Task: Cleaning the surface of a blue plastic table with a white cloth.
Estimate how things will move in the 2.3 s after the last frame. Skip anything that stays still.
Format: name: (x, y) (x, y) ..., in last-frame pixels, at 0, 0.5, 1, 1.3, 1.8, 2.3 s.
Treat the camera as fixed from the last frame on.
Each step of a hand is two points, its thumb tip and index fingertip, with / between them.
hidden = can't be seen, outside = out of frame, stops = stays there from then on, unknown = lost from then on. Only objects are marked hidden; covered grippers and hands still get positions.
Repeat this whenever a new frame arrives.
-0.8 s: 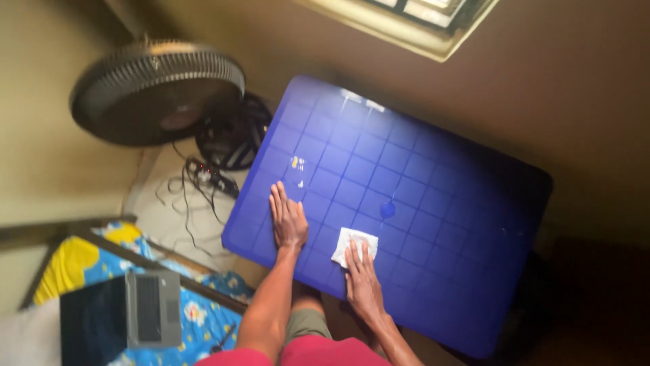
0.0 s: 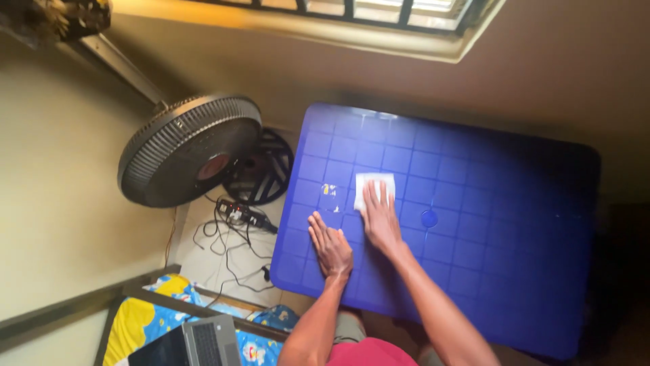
white cloth: (374, 191) (336, 120) (311, 187) (369, 233) (412, 209) (347, 133)
right hand: (361, 210)/(367, 186) (332, 138)/(323, 117) (327, 211)/(298, 192) (378, 264)/(359, 234) (410, 229)/(402, 202) (348, 163)/(339, 128)

